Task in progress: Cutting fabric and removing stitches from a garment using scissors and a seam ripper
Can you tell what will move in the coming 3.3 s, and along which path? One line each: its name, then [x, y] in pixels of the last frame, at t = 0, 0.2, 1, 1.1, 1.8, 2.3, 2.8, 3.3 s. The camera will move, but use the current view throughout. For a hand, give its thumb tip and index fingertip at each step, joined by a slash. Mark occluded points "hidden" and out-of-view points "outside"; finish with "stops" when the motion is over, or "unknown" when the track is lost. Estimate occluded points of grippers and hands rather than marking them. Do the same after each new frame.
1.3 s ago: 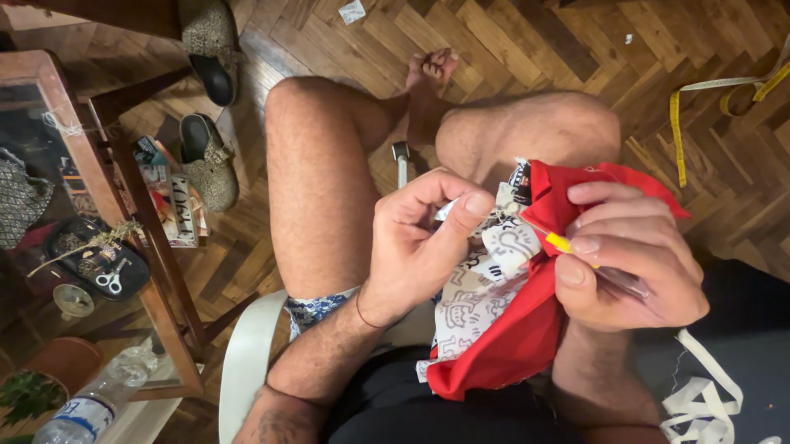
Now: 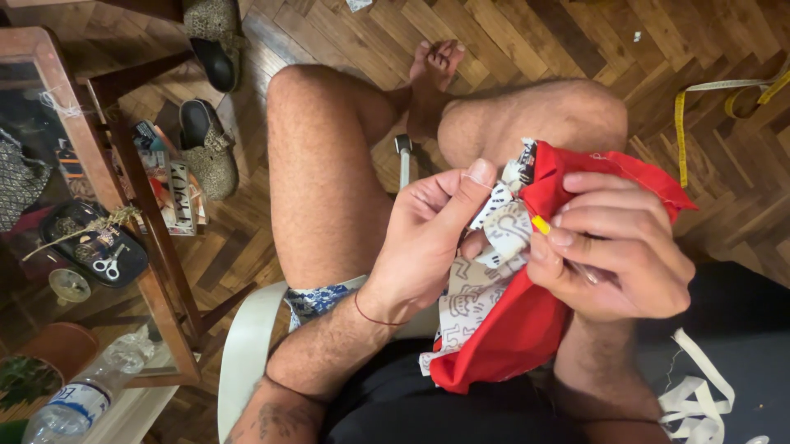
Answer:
yellow seam ripper: [547, 231] [546, 228] [542, 231] [539, 230] [526, 193] [520, 187] [535, 167] [576, 162]
small white printed label: [491, 205] [491, 203] [496, 210] [495, 210] [482, 197] [451, 194] [455, 206] [399, 140]
left hand: [487, 168]/[483, 220] [484, 167]/[476, 216] [490, 177]/[492, 212] [488, 174]/[483, 219] [477, 180]/[488, 179] [484, 184]/[485, 172] [487, 194]/[493, 182] [398, 155]/[407, 123]
right hand: [532, 234]/[557, 235] [532, 238]/[557, 237] [532, 236]/[548, 237] [527, 232]/[545, 236] [513, 191]/[539, 210] [509, 187]/[532, 211] [549, 164]/[552, 151] [586, 174]/[581, 139]

